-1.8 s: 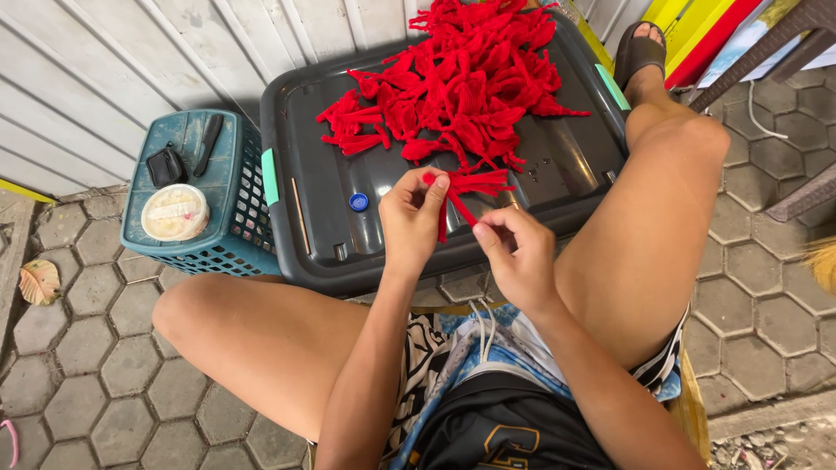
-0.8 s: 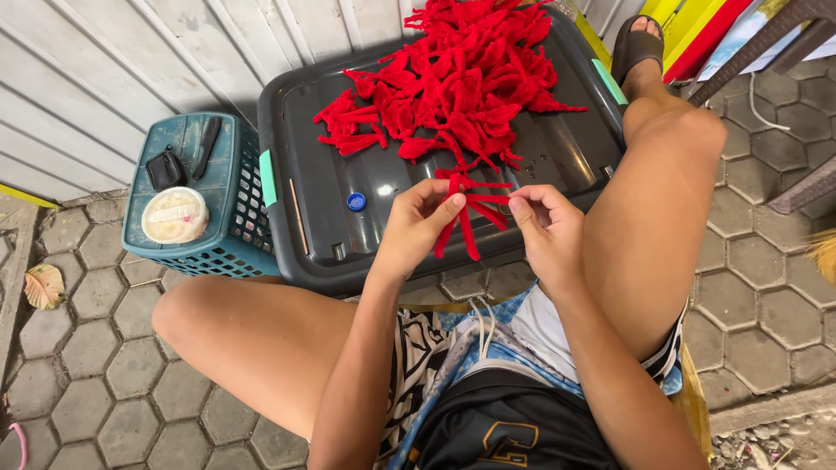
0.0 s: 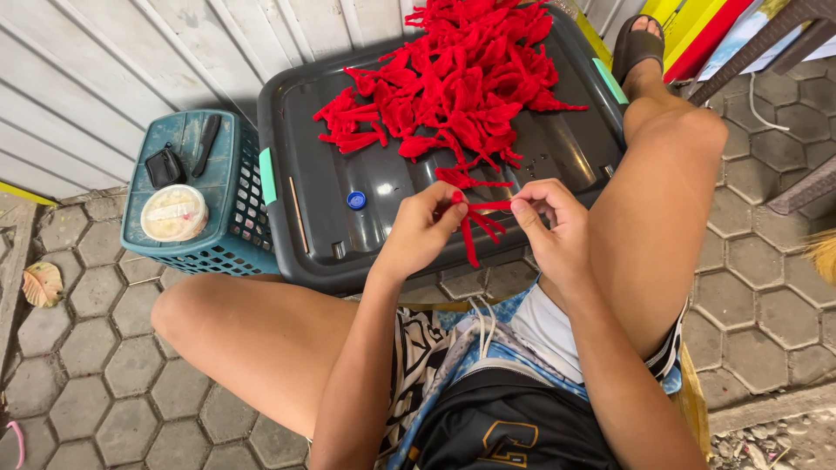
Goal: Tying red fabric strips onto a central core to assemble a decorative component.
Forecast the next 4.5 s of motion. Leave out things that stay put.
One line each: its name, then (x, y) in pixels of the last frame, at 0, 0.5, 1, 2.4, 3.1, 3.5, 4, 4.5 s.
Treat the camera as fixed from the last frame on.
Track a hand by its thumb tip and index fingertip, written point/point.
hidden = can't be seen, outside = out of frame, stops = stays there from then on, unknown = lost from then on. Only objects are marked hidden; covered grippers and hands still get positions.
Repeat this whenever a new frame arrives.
red pipe-cleaner petal piece: (470, 215) (474, 217) (462, 224) (457, 196) (408, 154) (409, 153) (448, 177) (458, 186)
left hand: (463, 211)/(467, 211) (470, 214)/(476, 200) (458, 226)/(456, 198) (453, 205)/(442, 174) (410, 171)/(402, 161) (418, 165)/(419, 165) (451, 191)/(457, 191) (463, 195)/(471, 199)
right hand: (515, 198)/(515, 200) (521, 206)/(519, 197) (490, 221)/(492, 199) (490, 208)/(491, 212) unknown

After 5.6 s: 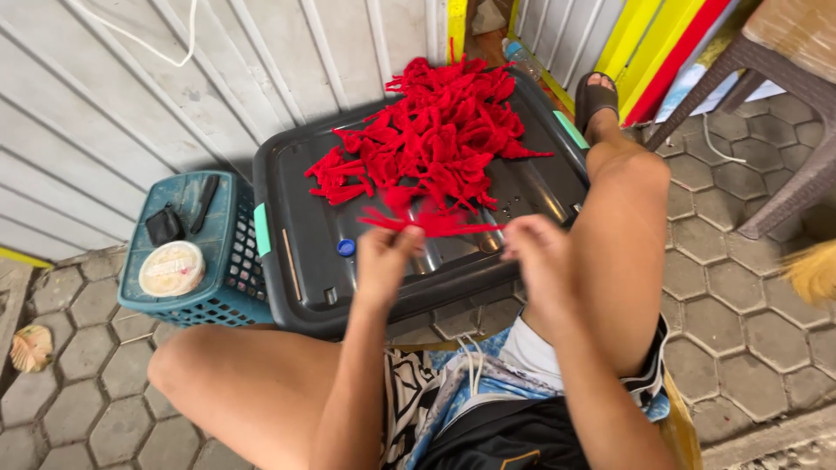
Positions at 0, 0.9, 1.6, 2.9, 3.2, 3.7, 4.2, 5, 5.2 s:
red pipe-cleaner petal piece: (421, 221) (469, 230) (475, 227) (434, 243) (486, 224) (449, 246) (468, 234) (485, 243) (495, 242)
left hand: (419, 231)/(420, 233) (466, 244)/(466, 238) (461, 238)/(461, 233) (354, 211)/(359, 210) (397, 218)/(402, 220) (442, 226)/(464, 214) (482, 249)/(493, 233) (478, 246)/(482, 235) (490, 254)/(495, 242)
right hand: (510, 230)/(508, 230) (470, 243)/(475, 240) (481, 236)/(486, 234) (434, 256)/(442, 266) (485, 231)/(486, 238) (452, 261)/(457, 261) (479, 247)/(480, 250) (500, 232)/(507, 226) (508, 230)/(514, 227)

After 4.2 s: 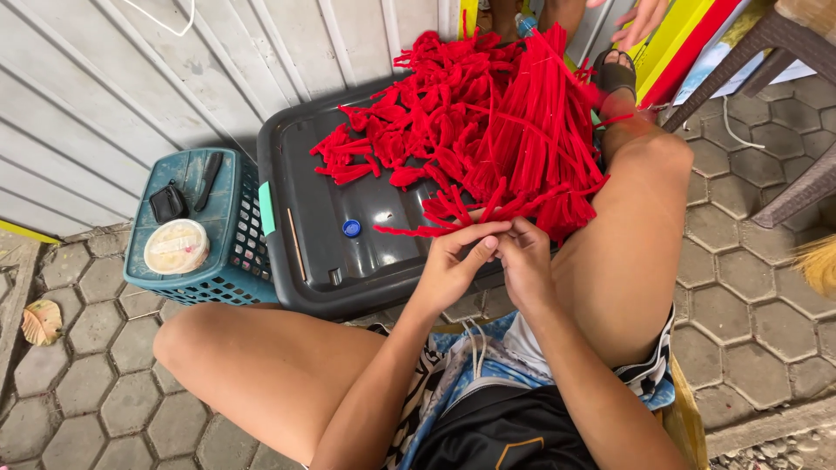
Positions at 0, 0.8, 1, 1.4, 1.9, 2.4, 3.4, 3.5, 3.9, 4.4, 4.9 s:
red pipe-cleaner petal piece: (477, 218) (494, 228) (504, 228) (494, 223) (496, 239) (477, 250) (469, 271) (463, 272) (481, 219) (459, 229) (444, 218)
left hand: (492, 234)/(504, 217) (488, 231)/(492, 219) (499, 239)/(505, 227) (488, 233)/(494, 221) (497, 279)/(514, 271) (499, 310)/(524, 305) (476, 213)/(506, 276) (471, 210)/(504, 278) (482, 249)/(482, 198) (481, 230)/(478, 213) (467, 219)/(462, 207)
right hand: (487, 232)/(489, 235) (509, 217)/(517, 211) (518, 215)/(525, 212) (503, 214)/(508, 206) (496, 227)/(498, 220) (472, 248)/(466, 239) (481, 240)/(465, 249) (476, 245)/(460, 246) (510, 223)/(504, 216) (481, 238)/(487, 225) (495, 227)/(499, 213)

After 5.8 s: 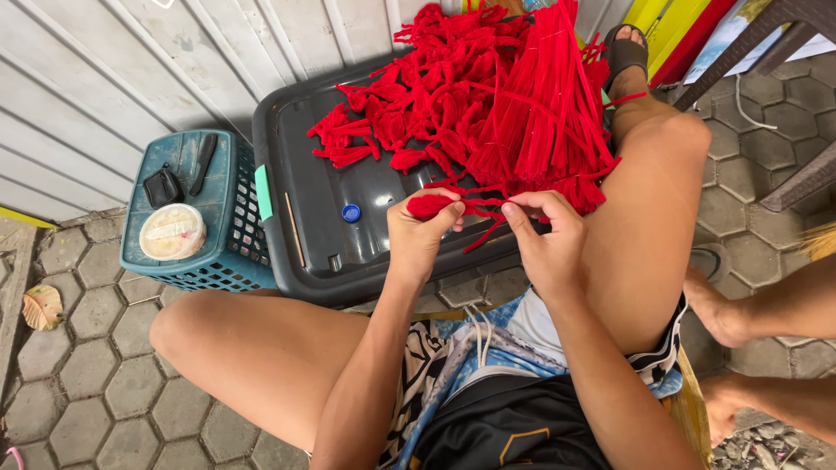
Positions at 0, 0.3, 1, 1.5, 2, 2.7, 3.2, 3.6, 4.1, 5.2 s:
red pipe-cleaner petal piece: (438, 206) (429, 202) (452, 211) (453, 227) (461, 218) (452, 225) (463, 205) (459, 224) (467, 256) (461, 207)
left hand: (469, 205)/(461, 195) (454, 197)/(448, 188) (469, 208)/(465, 198) (472, 240)/(465, 217) (481, 221)/(471, 217) (445, 193)/(449, 197) (421, 180)/(448, 198) (464, 208)/(469, 207) (486, 235)/(490, 244) (455, 196)/(459, 195)
right hand: (503, 203)/(511, 199) (478, 223)/(485, 223) (475, 225)/(473, 222) (478, 231)/(475, 234) (481, 233)/(482, 226) (472, 232)/(461, 229) (480, 221)/(471, 213) (490, 215)/(483, 203) (491, 225)/(485, 228) (461, 227)/(460, 220)

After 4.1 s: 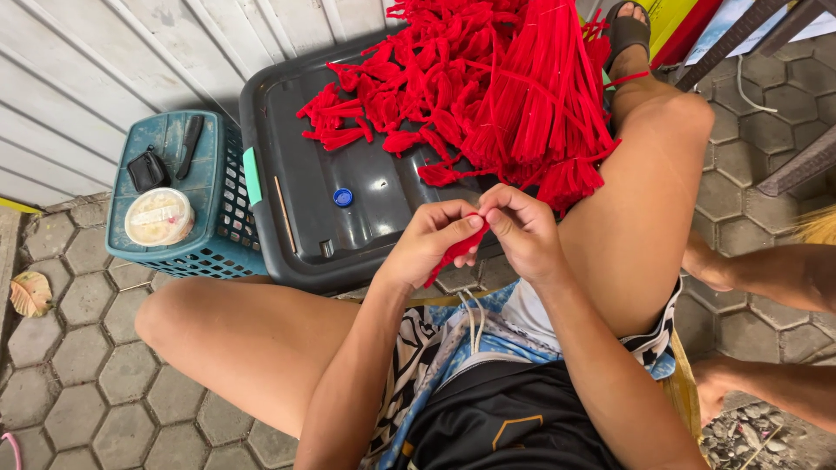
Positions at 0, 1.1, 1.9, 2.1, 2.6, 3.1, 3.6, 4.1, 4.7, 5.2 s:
red pipe-cleaner petal piece: (462, 242) (457, 191) (391, 204) (412, 206) hidden hidden hidden hidden hidden hidden
small red pipe-cleaner bundle: (337, 137) (337, 137) (337, 137) (337, 137) (340, 143) (460, 214) (444, 220) (408, 200) (416, 219) (363, 182)
left hand: (482, 220)/(486, 229) (450, 180)/(455, 179) (376, 179)/(381, 187) (400, 187)/(405, 188) (363, 160)/(355, 140) (464, 202)/(457, 180) (443, 198)/(447, 198) (397, 175)/(405, 175) (417, 193)/(425, 197) (356, 157)/(364, 161)
right hand: (488, 210)/(481, 213) (456, 212)/(456, 204) (439, 254)/(436, 253) (419, 226)/(420, 221) (440, 162)/(435, 152) (468, 188)/(462, 176) (475, 194)/(472, 191) (555, 164)/(554, 171) (493, 182)/(490, 173) (448, 211)/(446, 211)

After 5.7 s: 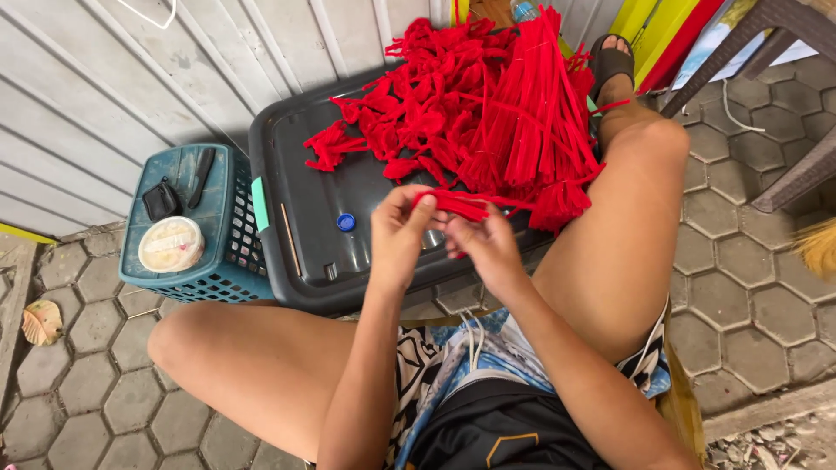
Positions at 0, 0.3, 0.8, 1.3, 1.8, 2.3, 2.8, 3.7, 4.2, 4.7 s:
small red pipe-cleaner bundle: (457, 205) (473, 196) (445, 191) (333, 161) (466, 210) (472, 213) (469, 214) (457, 202) (488, 235) (455, 213)
left hand: (428, 200)/(432, 194) (463, 222)/(462, 223) (445, 203)/(453, 214) (351, 172)/(359, 179) (457, 232)/(456, 239) (461, 235)/(457, 237) (455, 231)/(453, 234) (461, 219)/(458, 220) (470, 233)/(470, 227) (463, 235)/(460, 241)
right hand: (453, 227)/(454, 215) (485, 205)/(486, 190) (459, 221)/(461, 210) (421, 269)/(422, 269) (554, 178)/(555, 178) (495, 198)/(505, 170) (489, 209)/(492, 204) (487, 207)/(494, 198) (478, 228)/(482, 224) (476, 232)/(480, 224)

